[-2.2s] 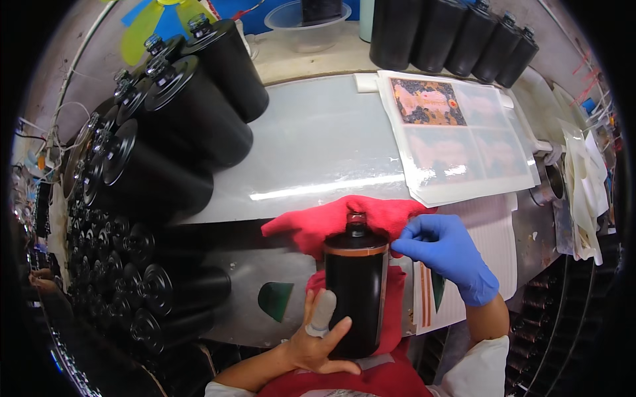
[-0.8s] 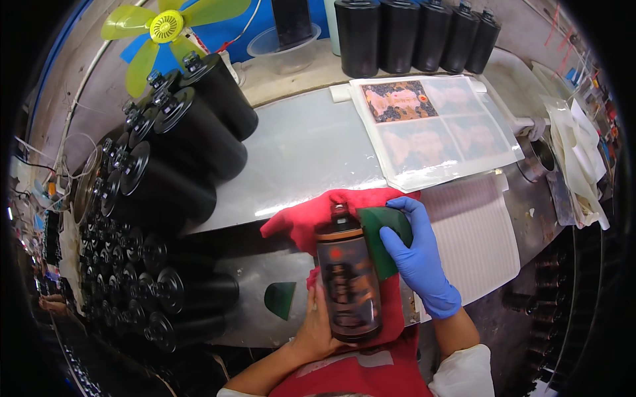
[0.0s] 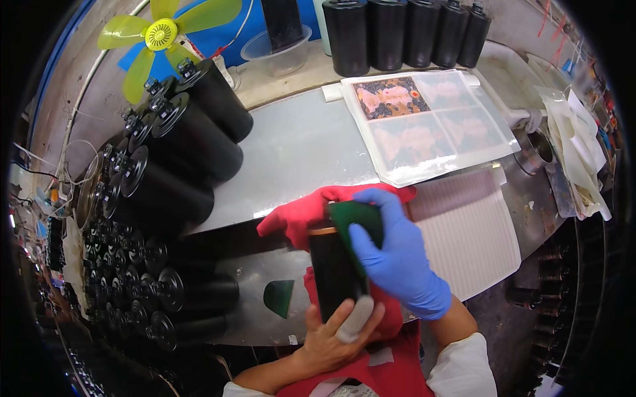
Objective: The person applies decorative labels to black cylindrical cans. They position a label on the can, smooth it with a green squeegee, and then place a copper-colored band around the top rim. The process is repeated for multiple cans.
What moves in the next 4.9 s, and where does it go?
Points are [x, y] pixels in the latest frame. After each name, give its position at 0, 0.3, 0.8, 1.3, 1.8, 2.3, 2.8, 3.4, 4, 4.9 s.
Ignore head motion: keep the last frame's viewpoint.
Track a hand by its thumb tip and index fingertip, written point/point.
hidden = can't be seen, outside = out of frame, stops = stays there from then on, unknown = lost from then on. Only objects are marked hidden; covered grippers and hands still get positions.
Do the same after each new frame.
green squeegee: [355, 226] [378, 227] [445, 286] [426, 335] [439, 351] [459, 376] [401, 383] [409, 389] [441, 366] [478, 332]
copper-colored band strip: [412, 268] [412, 268] [412, 268] [412, 268] [416, 330] [371, 345] [383, 337] [388, 357] [389, 343] [390, 323]
left hand: [374, 332]/[372, 308] [348, 345]/[314, 292] [358, 336]/[318, 284] [353, 331]/[314, 284] [398, 382]/[405, 341] [353, 377]/[353, 377] [374, 352]/[372, 344] [373, 352]/[377, 345] [373, 357]/[379, 344] [320, 338]/[322, 338]
right hand: [357, 228]/[363, 196] [380, 223]/[389, 198] [461, 268]/[456, 266] [431, 307]/[431, 309] [438, 357]/[427, 347] [442, 361]/[443, 353] [382, 357]/[378, 346] [382, 374]/[387, 349] [363, 370]/[361, 349] [461, 306]/[464, 304]

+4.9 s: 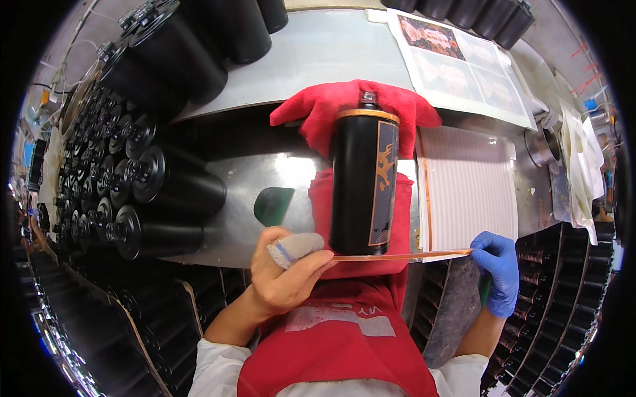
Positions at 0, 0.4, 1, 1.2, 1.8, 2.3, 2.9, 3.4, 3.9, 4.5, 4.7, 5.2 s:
green squeegee: [485, 288] [482, 280] [488, 289] [492, 286] [482, 276] [482, 283] [482, 295] [469, 282] [462, 285] [452, 289] [448, 291] [409, 292]
copper-colored band strip: [399, 256] [407, 253] [415, 259] [414, 257] [408, 254] [389, 256] [408, 266] [401, 258] [392, 253] [379, 262] [384, 261] [350, 261]
left hand: [323, 258]/[330, 254] [330, 259]/[345, 253] [350, 246]/[329, 184] [350, 245]/[328, 183] [349, 248]/[327, 186] [364, 268]/[330, 189] [354, 245]/[339, 185] [361, 253]/[340, 187] [384, 279]/[384, 198] [374, 270]/[366, 200] [378, 254]/[386, 206] [357, 267]/[322, 195]
right hand: [472, 254]/[475, 253] [475, 247]/[477, 248] [487, 262]/[485, 261] [489, 258]/[489, 257] [473, 244]/[473, 247] [445, 243]/[446, 244] [467, 273]/[472, 268] [452, 253]/[456, 252] [427, 243]/[427, 242] [416, 265]/[419, 262] [421, 262]/[424, 260] [382, 261]/[386, 258]

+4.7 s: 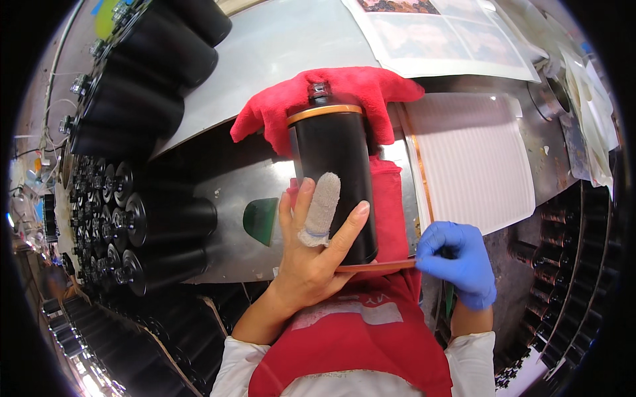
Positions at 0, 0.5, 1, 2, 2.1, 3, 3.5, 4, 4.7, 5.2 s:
green squeegee: [449, 295] [404, 299] [404, 299] [405, 293] [405, 293] hidden hidden [410, 307] [387, 302] [384, 316]
copper-colored band strip: [376, 266] [341, 268] [352, 266] [344, 265] [351, 265] [349, 264] [374, 258] [373, 258] [340, 265] [343, 266]
left hand: [368, 258]/[364, 210] [350, 273]/[296, 206] [366, 263]/[335, 197] [342, 260]/[290, 176] [341, 258]/[291, 179] [342, 268]/[314, 189] [341, 271]/[360, 264] [341, 271]/[357, 265] [346, 273]/[347, 223] [350, 276]/[351, 222]
right hand: [417, 264]/[421, 261] [372, 268]/[376, 263] [374, 263]/[381, 259] unknown

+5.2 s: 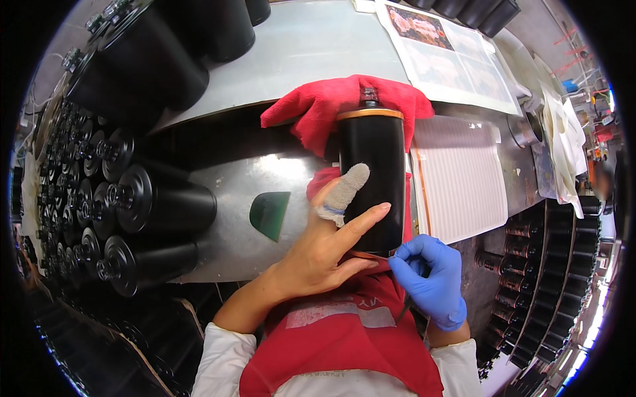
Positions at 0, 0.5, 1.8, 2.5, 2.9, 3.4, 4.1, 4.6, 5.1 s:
green squeegee: [408, 300] [413, 295] [442, 238] [413, 255] [416, 259] [414, 255] [417, 268] [429, 264] [426, 259]
copper-colored band strip: [371, 256] [371, 254] [383, 252] [389, 250] [389, 248] [383, 250] [377, 253] hidden hidden
left hand: [374, 266]/[391, 211] [371, 263]/[384, 205] [387, 252]/[395, 187] [379, 249]/[367, 185] [374, 239]/[368, 180] [376, 241]/[357, 174] [366, 262]/[377, 224] [368, 258]/[391, 247] [371, 256]/[389, 251]
right hand: [394, 260]/[397, 258] [402, 248]/[404, 247] [451, 228]/[448, 212] [413, 252]/[420, 226] [416, 255]/[422, 230] [416, 250]/[421, 227] [416, 267]/[417, 242] [425, 262]/[426, 238] [424, 254]/[424, 232]

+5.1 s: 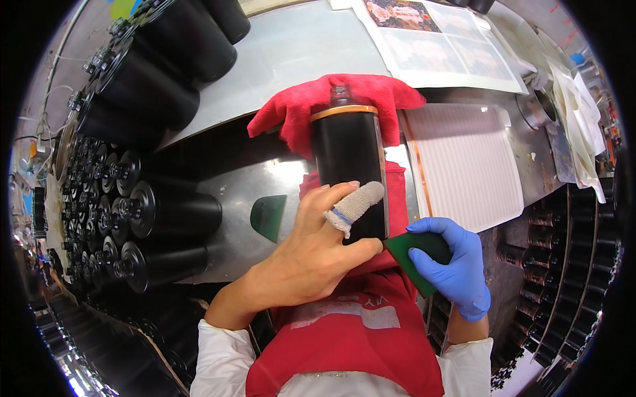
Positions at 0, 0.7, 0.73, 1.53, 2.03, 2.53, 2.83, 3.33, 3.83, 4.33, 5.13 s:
black labeled bottle: [349, 174] [345, 175] [343, 175] [336, 178] [343, 179] [381, 185] [390, 188] [394, 175] [413, 170] [425, 175] [396, 172]
green squeegee: [415, 257] [409, 261] [413, 268] [397, 292] [407, 276] [424, 251] [427, 250] [385, 265] [414, 244] [397, 245] [378, 253]
copper-colored band strip: hidden [376, 250] [377, 249] [356, 253] [369, 252] [365, 252] [369, 250] [360, 251] [352, 253] stops
left hand: [355, 254]/[371, 249] [355, 262]/[368, 248] [355, 262]/[369, 246] [360, 261]/[361, 205] [353, 252]/[347, 199] [384, 250]/[366, 188] [385, 255]/[367, 185] [374, 245]/[371, 184] [352, 259]/[303, 183] [353, 256]/[302, 182] [363, 247]/[348, 188]
right hand: [414, 252]/[413, 229] [408, 250]/[405, 236] [404, 251]/[401, 237] [381, 252]/[385, 251] [390, 238]/[392, 236] [418, 207]/[404, 211] [426, 243]/[434, 216] [388, 266]/[400, 237] [413, 240]/[425, 220] [401, 237]/[409, 217] [384, 251]/[394, 224]

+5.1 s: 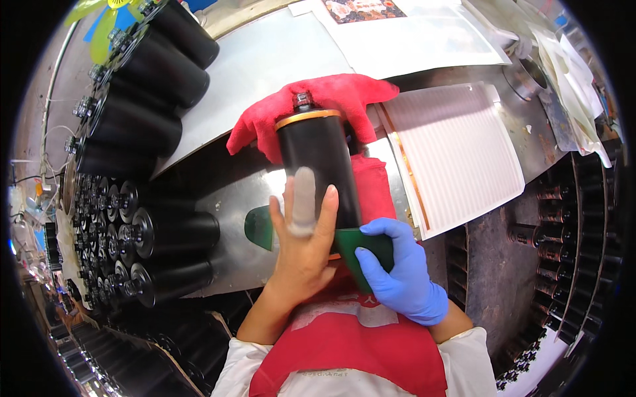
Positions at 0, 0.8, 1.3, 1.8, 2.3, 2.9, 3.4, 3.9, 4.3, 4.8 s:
black labeled bottle: [319, 179] [319, 183] [315, 179] [307, 181] [503, 313] [528, 272] [526, 265] [530, 274] [530, 274] hidden
green squeegee: [362, 253] [391, 235] [381, 237] [349, 125] [467, 265] [525, 284] [499, 294] [425, 314] [399, 244] [331, 244]
left hand: [350, 247]/[319, 192] [314, 258]/[265, 226] [346, 268]/[360, 261] [348, 271]/[371, 268] [253, 272]/[254, 250] [383, 276]/[399, 244] [436, 296]/[452, 284] [391, 318]/[413, 320] [265, 228]/[312, 163] [188, 200]/[244, 130]
right hand: [368, 250]/[375, 222] [388, 230]/[395, 207] [384, 231]/[381, 208] [308, 96]/[307, 93] [443, 224]/[442, 206] [539, 272]/[536, 278] [534, 254]/[534, 254] [395, 294]/[398, 288] [375, 206]/[373, 200] [291, 205]/[284, 192]

